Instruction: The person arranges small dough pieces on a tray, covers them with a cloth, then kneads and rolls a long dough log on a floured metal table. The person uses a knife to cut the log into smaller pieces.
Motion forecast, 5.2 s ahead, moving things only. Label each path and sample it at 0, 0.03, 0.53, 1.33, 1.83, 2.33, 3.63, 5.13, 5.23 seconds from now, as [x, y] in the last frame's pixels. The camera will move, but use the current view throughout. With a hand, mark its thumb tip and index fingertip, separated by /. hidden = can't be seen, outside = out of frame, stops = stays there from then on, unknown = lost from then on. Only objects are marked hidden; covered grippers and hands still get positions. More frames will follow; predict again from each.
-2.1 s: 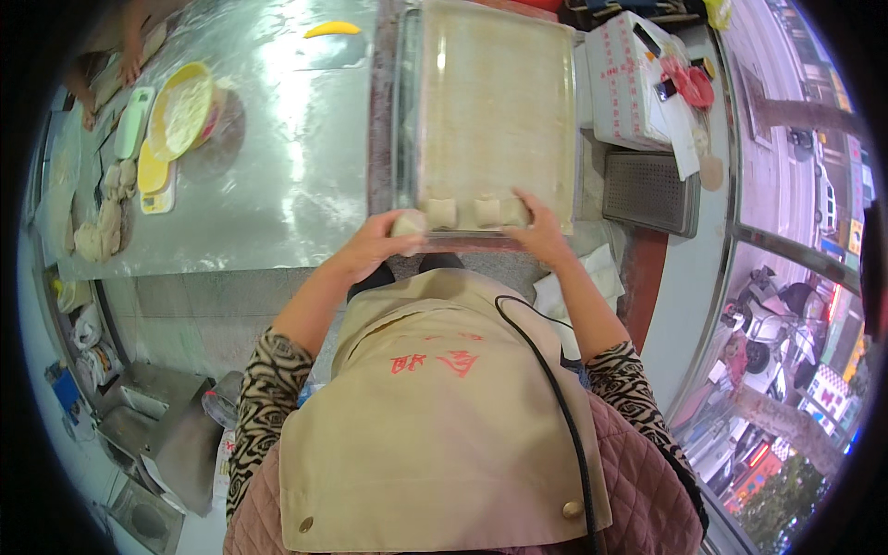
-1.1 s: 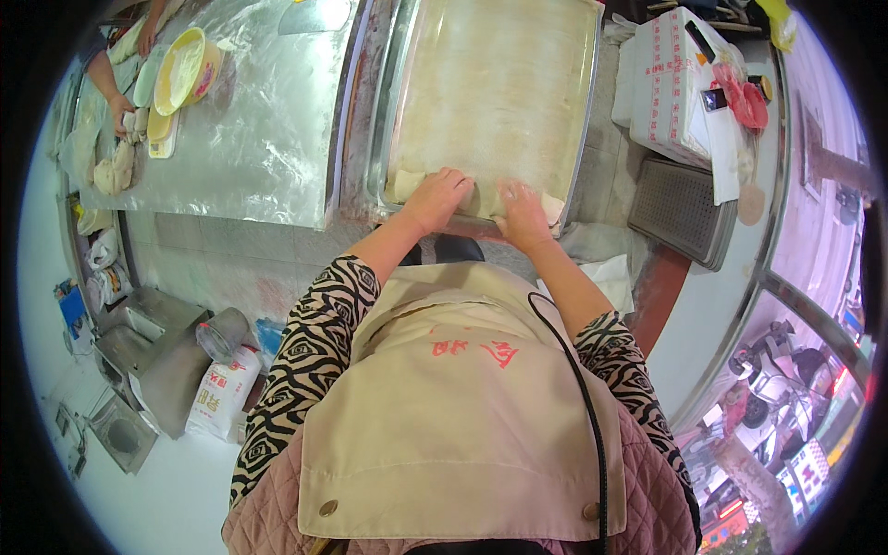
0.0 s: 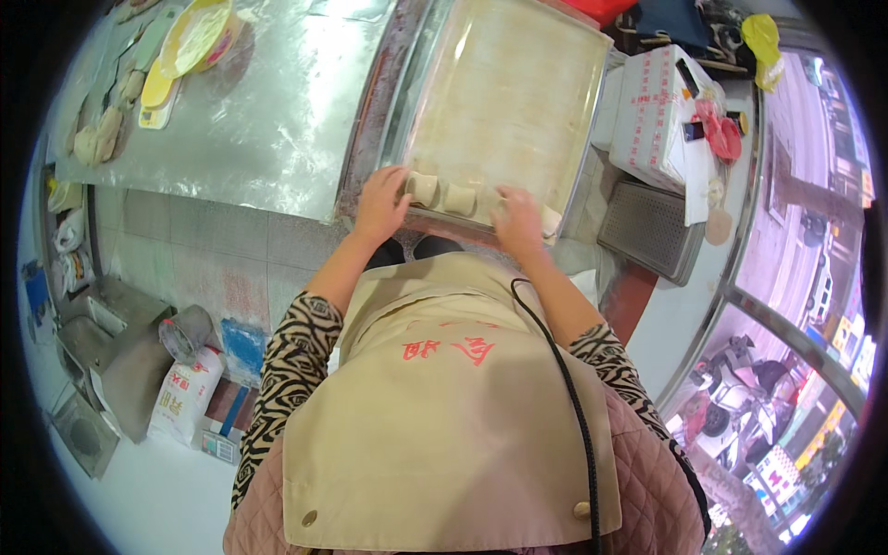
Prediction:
small dough piece: [549, 219] [549, 219] [543, 223] hidden hidden hidden hidden [444, 191] [444, 191]
long dough log: [97, 139] [97, 139] [97, 139] [97, 139] [97, 139] [97, 139] [106, 152] [131, 162] [132, 159]
left hand: [406, 199]/[408, 172] [403, 199]/[404, 173] [411, 213]/[414, 192] [334, 247]/[338, 225] [189, 304]/[187, 296] [169, 265]/[170, 258] [96, 143]/[97, 137] [129, 149]/[127, 126] [131, 144]/[128, 120]
right hand: [489, 213]/[496, 187] [505, 214]/[515, 189] [530, 234]/[535, 201] [477, 191]/[479, 173] [238, 205]/[236, 190] [180, 131]/[188, 110] [125, 155]/[144, 131] [172, 138]/[183, 112] [175, 130]/[185, 104]

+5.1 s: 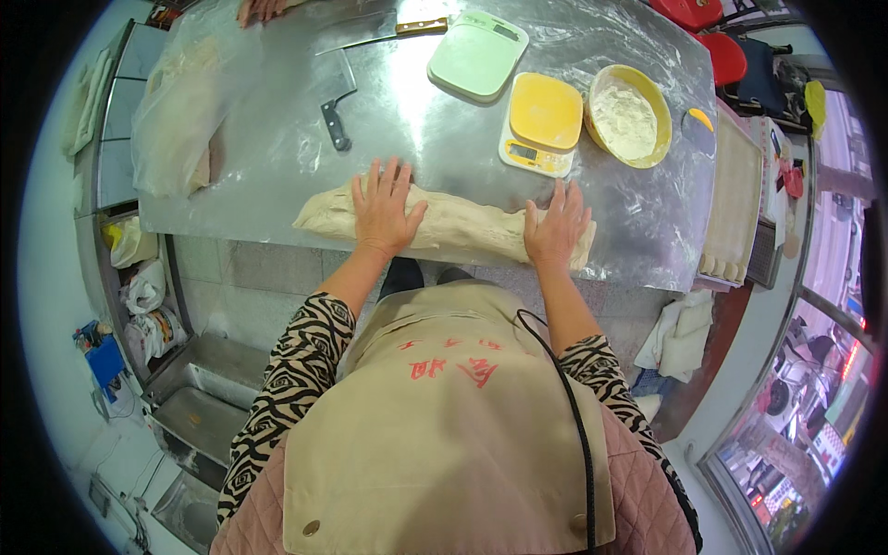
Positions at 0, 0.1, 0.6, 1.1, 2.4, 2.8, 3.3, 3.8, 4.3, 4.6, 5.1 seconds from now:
long dough log: [451, 226] [451, 222] [443, 216] [441, 208] [422, 202] [422, 207] [431, 206] [436, 206] [452, 209] [453, 209] [446, 205]
left hand: [421, 203]/[404, 167] [423, 196]/[406, 159] [469, 200]/[464, 174] [467, 173]/[463, 144] [301, 197]/[303, 176] [354, 162]/[339, 127] [393, 177]/[384, 134] [417, 179]/[411, 134] [450, 199]/[445, 152] [474, 200]/[466, 157] [503, 206]/[491, 159]
right hand: [528, 206]/[560, 182] [531, 196]/[565, 174] [477, 195]/[490, 171] [486, 173]/[498, 153] [314, 215]/[312, 171] [372, 158]/[388, 129] [441, 159]/[471, 133] [464, 165]/[491, 141] [518, 184]/[560, 167] [562, 200]/[592, 181] [576, 197]/[601, 181]

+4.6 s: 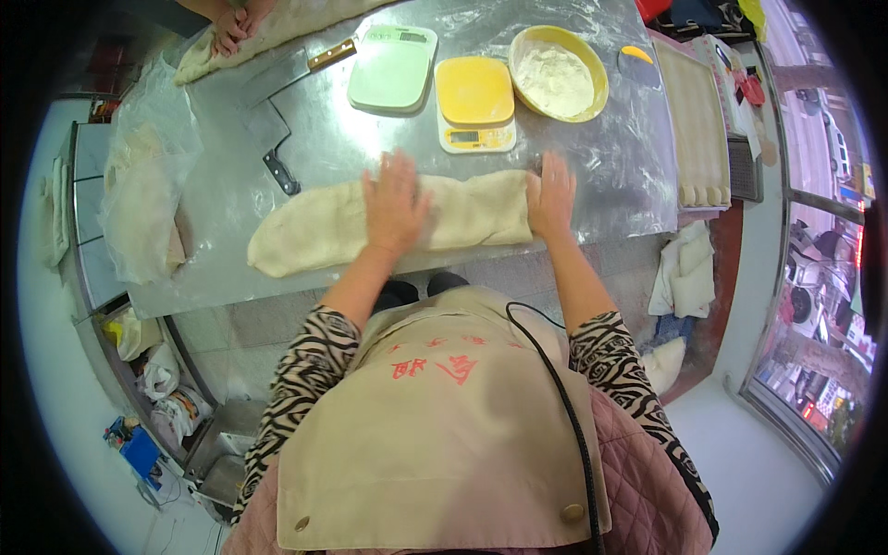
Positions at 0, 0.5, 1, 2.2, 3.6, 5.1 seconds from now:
long dough log: [413, 218] [407, 215] [400, 212] [322, 222] [413, 224] [408, 221]
left hand: [431, 203]/[411, 164] [460, 200]/[436, 159] [466, 212]/[451, 173] [244, 266]/[241, 252] [444, 233]/[442, 203] [502, 215]/[496, 175]
right hand: [518, 177]/[542, 149] [532, 170]/[553, 147] [469, 208]/[474, 167] [411, 245]/[399, 220] [548, 215]/[553, 203] [522, 201]/[534, 166]

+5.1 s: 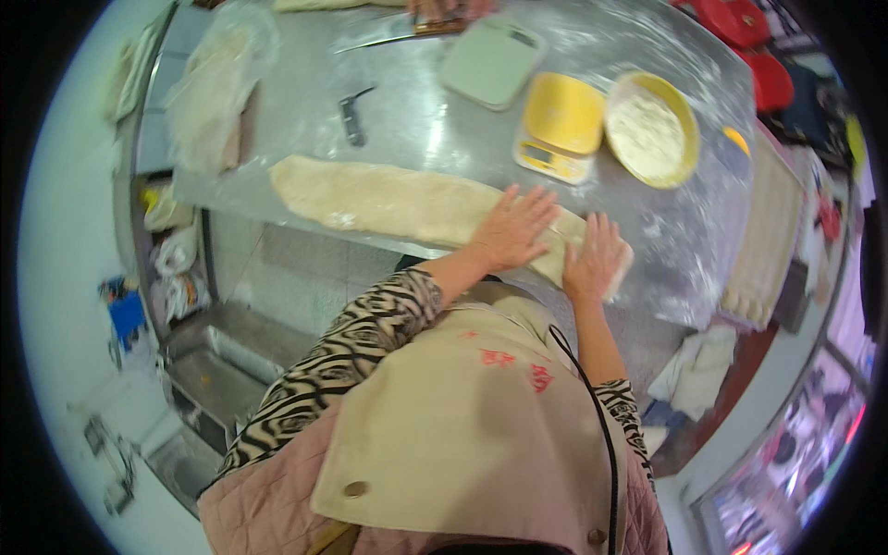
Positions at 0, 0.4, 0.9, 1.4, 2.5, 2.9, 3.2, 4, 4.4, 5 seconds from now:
long dough log: [455, 212] [439, 207] [405, 201] [386, 199] [388, 209] [380, 211] [389, 199] [382, 213] [392, 203] [367, 215]
left hand: [545, 243]/[556, 203] [534, 207]/[537, 173] [380, 169]/[358, 139] [330, 172]/[322, 138] [329, 178]/[326, 181] [315, 215]/[317, 183] [322, 180]/[320, 152] [338, 204]/[338, 187] [339, 168]/[334, 142] [297, 217]/[300, 189]
right hand: [571, 238]/[595, 209] [594, 234]/[613, 212] [389, 202]/[395, 164] [351, 188]/[369, 149] [360, 181]/[387, 203] [340, 205]/[348, 181] [345, 173]/[356, 159] [367, 196]/[385, 181] [398, 177]/[411, 171] [327, 221]/[344, 182]

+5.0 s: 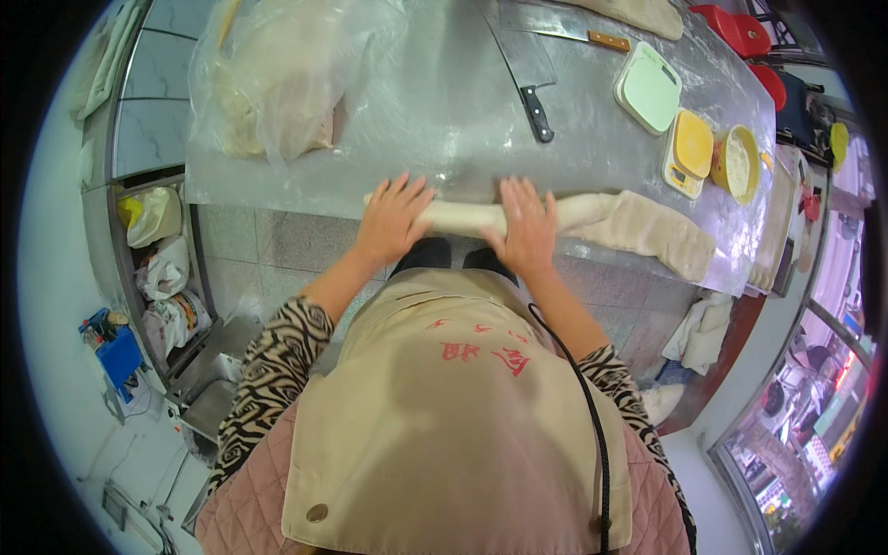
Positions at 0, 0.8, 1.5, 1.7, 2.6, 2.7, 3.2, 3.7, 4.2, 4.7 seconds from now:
long dough log: [541, 219] [560, 205] [593, 220] [592, 217] [598, 217] [600, 218] [629, 230] [614, 222] [635, 229] [624, 224]
left hand: [431, 218]/[434, 183] [525, 205]/[531, 169] [611, 181]/[599, 189] [619, 202]/[610, 191] [654, 197]/[642, 191] [651, 191]/[637, 200] [645, 218]/[641, 204] [694, 217]/[679, 217] [687, 262]/[688, 251] [687, 204]/[678, 199]
right hand: [481, 224]/[504, 179] [650, 197]/[653, 192] [657, 229]/[658, 216] [651, 205]/[649, 200] [696, 217]/[689, 219] [693, 221]/[686, 230] [681, 243]/[687, 233] [696, 221]/[689, 222] [684, 257]/[687, 249] [698, 209]/[691, 209]

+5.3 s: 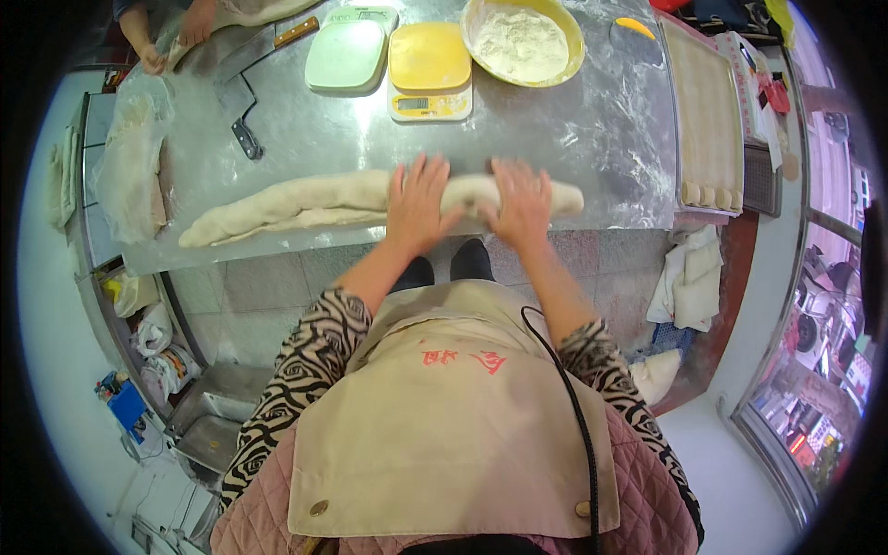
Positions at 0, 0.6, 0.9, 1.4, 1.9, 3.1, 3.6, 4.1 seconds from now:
long dough log: [384, 198] [392, 207] [397, 190] [395, 197] [398, 192] [412, 201] [392, 187] [352, 184]
left hand: [459, 207]/[443, 164] [504, 266]/[505, 216] [508, 137]/[486, 95] [446, 192]/[425, 152] [530, 243]/[522, 199] [505, 238]/[504, 194] [369, 161]/[355, 140] [391, 178]/[371, 142]
right hand: [479, 202]/[500, 160] [516, 235]/[534, 197] [534, 131]/[548, 111] [478, 204]/[504, 157] [525, 229]/[536, 189] [509, 227]/[519, 181] [405, 164]/[406, 128] [424, 162]/[436, 122]

